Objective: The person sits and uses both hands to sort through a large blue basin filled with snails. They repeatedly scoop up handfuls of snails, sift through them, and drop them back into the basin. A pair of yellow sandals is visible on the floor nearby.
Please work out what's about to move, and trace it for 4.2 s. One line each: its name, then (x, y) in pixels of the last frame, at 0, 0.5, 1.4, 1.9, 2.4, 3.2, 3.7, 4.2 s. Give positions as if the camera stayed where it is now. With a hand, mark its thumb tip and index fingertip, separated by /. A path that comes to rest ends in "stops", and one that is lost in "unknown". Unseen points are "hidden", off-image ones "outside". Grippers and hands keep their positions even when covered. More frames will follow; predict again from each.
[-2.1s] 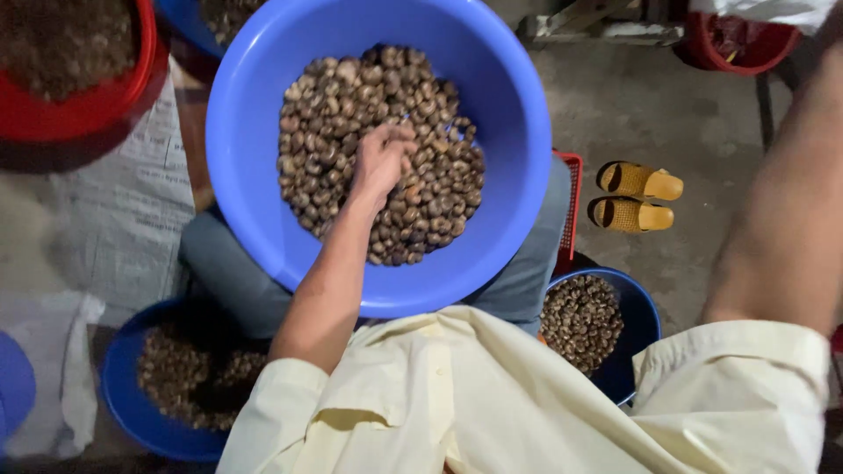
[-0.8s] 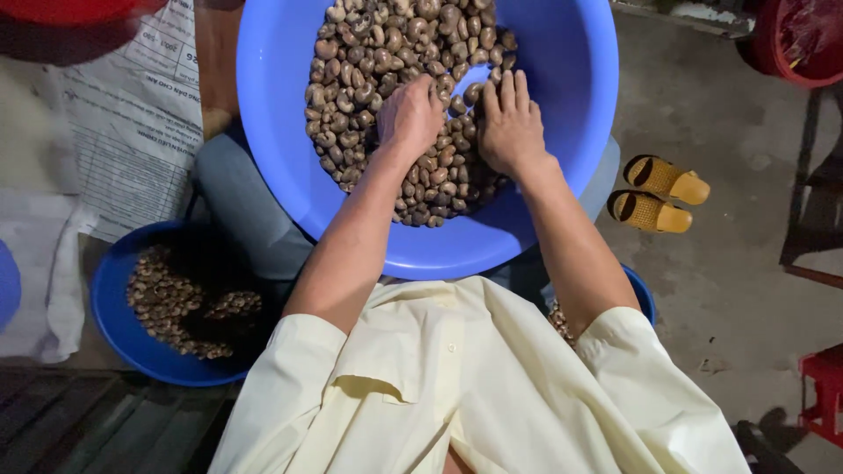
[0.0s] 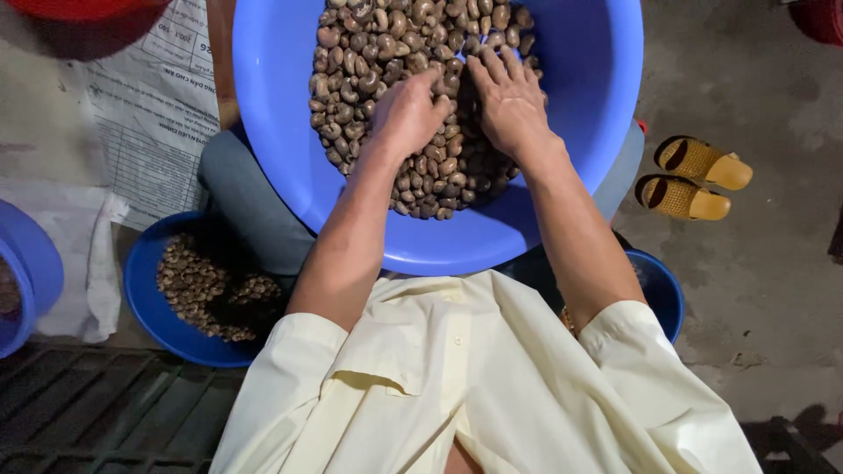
left hand: (444, 107)/(436, 76) (437, 142)/(444, 126) (409, 61)/(407, 58) (412, 82)/(417, 68) (414, 93)/(419, 69) (381, 34)/outside (385, 12)/(395, 15) (367, 21)/(391, 22)
right hand: (490, 97)/(476, 57) (480, 92)/(478, 87) (439, 63)/(443, 40) (473, 41)/(465, 21) (452, 50)/(457, 24) (490, 57)/(488, 77) (421, 105)/(428, 93) (429, 94)/(427, 83)

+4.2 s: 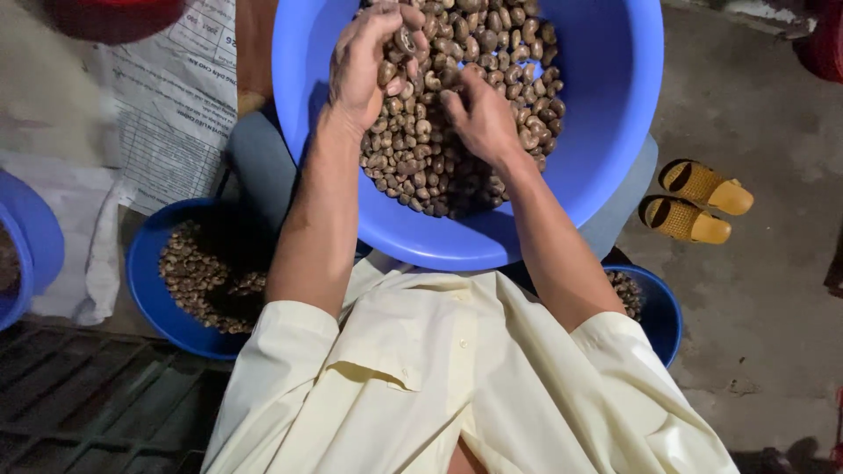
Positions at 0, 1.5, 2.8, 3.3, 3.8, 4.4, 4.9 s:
handful of brown cashew nuts: (398, 63) hidden hidden hidden (447, 118) (466, 107) (499, 107)
left hand: (396, 20)/(418, 22) (417, 93)/(413, 88) (428, 81)/(419, 61) (429, 80)/(419, 57) (446, 67)/(438, 70) (492, 94)/(492, 93) (464, 63)/(463, 68)
right hand: (446, 97)/(445, 86) (435, 131)/(443, 123) (433, 145)/(437, 134) (415, 144)/(422, 134) (462, 80)/(439, 94) (476, 81)/(455, 83) (519, 74)/(504, 85)

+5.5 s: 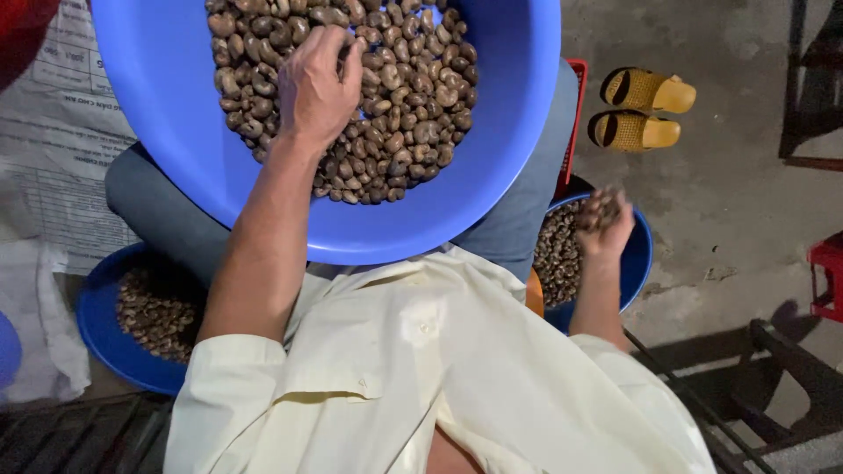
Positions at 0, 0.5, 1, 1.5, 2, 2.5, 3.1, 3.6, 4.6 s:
handful of brown cashew nuts: (599, 212) (592, 230) hidden hidden hidden hidden hidden hidden hidden
left hand: (354, 46)/(347, 47) (356, 74)/(366, 53) (347, 84)/(359, 81) (323, 51)/(340, 42) (352, 90)/(365, 81) (337, 66)/(348, 69) (340, 72)/(348, 63) (353, 65)/(357, 61) (344, 71)/(355, 57)
right hand: (620, 193)/(610, 192) (611, 208)/(612, 204) (393, 52)/(387, 4) (376, 159)/(379, 104) (399, 122)/(391, 74) (370, 120)/(382, 62) (450, 52)/(447, 38) (432, 55)/(445, 46) (368, 100)/(382, 48)

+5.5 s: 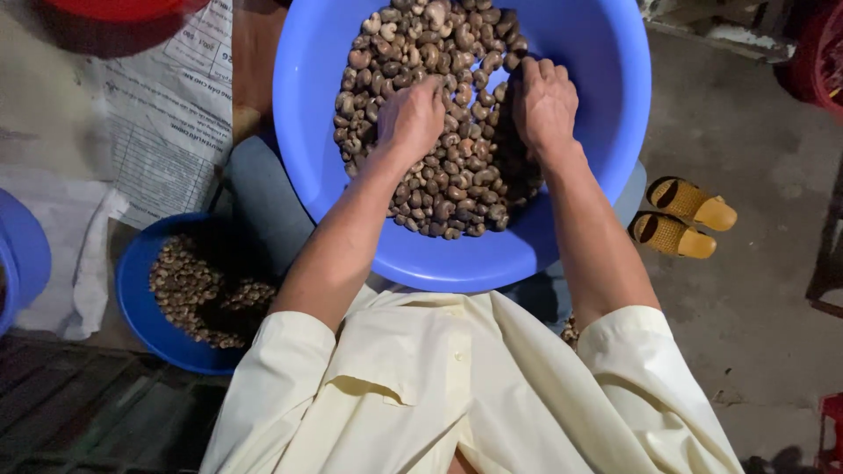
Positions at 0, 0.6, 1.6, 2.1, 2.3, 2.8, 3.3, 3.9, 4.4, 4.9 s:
handful of brown cashew nuts: hidden hidden hidden hidden hidden hidden hidden (427, 86) (431, 87) (443, 96)
left hand: (432, 99)/(437, 95) (425, 104)/(428, 76) (416, 70)/(415, 60) (417, 83)/(405, 49) (416, 90)/(416, 73) (424, 114)/(424, 92) (425, 85)/(427, 71) (431, 60)/(438, 60) (432, 76)/(440, 61) (442, 81)/(453, 72)
right hand: (527, 82)/(527, 60) (513, 82)/(518, 62) (446, 114)/(460, 66) (436, 124)/(454, 73) (450, 139)/(465, 94) (463, 71)/(458, 56) (470, 82)/(468, 63) (536, 74)/(535, 53) (496, 102)/(500, 91) (484, 92)/(489, 88)

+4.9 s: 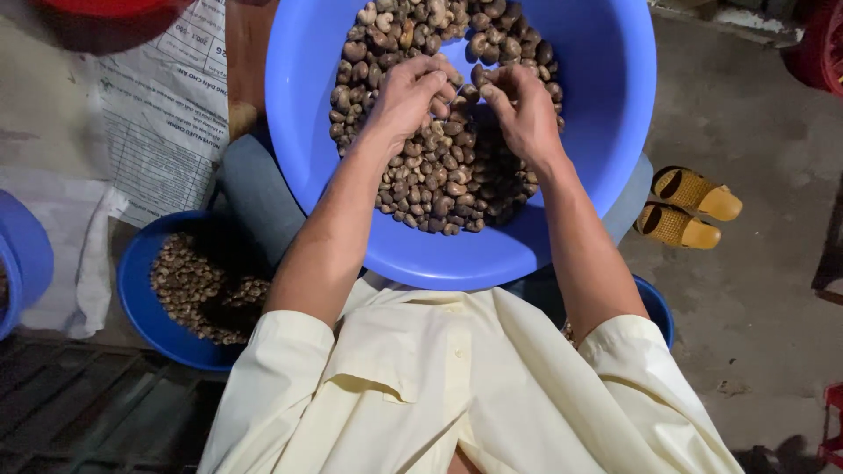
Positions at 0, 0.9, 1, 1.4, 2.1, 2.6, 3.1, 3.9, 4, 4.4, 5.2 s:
handful of brown cashew nuts: (443, 96) (450, 100) hidden hidden hidden hidden hidden (468, 120) (473, 123) (473, 148) (651, 261)
left hand: (442, 81)/(453, 72) (458, 92)/(458, 88) (462, 91)/(460, 90) (463, 91)/(457, 96) (457, 95)/(458, 94) (437, 81)/(441, 75) (440, 85)/(447, 80) (486, 85)/(492, 81) (487, 89)/(497, 87) (466, 74)/(473, 80) (459, 92)/(462, 95)
right hand: (485, 92)/(490, 88) (458, 68)/(475, 17) (460, 86)/(479, 34) (472, 133)/(500, 85) (495, 74)/(498, 61) (432, 88)/(429, 34) (453, 133)/(458, 93) (505, 86)/(453, 98) (507, 87)/(456, 99) (482, 111)/(463, 120) (686, 234)/(664, 236)

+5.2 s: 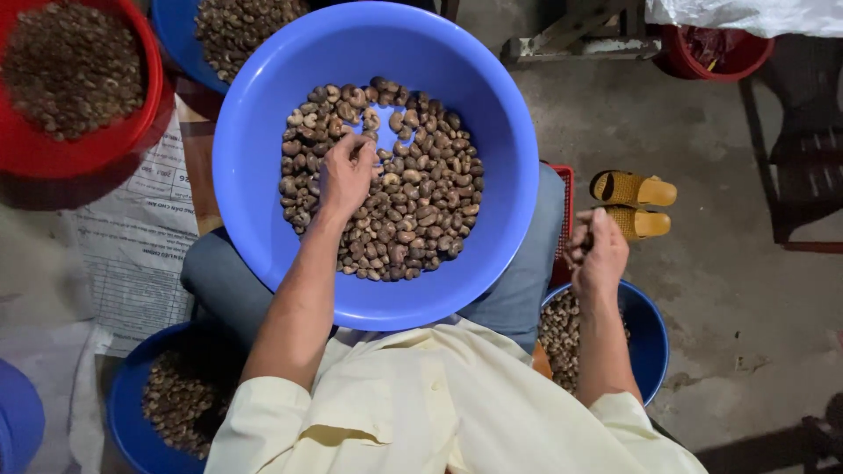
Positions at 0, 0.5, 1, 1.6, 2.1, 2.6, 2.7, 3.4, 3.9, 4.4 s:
handful of brown cashew nuts: (580, 242) (569, 339) hidden hidden hidden hidden hidden hidden hidden hidden
handful of brown cashew nuts: hidden hidden hidden hidden hidden hidden hidden hidden (422, 134) (452, 130)
left hand: (367, 149)/(373, 151) (370, 157)/(375, 162) (366, 157)/(371, 163) (357, 145)/(363, 150) (345, 141)/(348, 140) (358, 141)/(368, 141) (370, 137)/(374, 139) (347, 144)/(357, 145) (380, 162)/(378, 163) (381, 160)/(378, 160)
right hand: (597, 210)/(582, 217) (571, 320)/(572, 322) (598, 321)/(606, 321) (566, 194)/(576, 178) (515, 160)/(528, 120) (508, 192)/(499, 164) (507, 205)/(499, 176) (401, 175)/(390, 162) (422, 122)/(420, 112) (461, 94)/(449, 105)

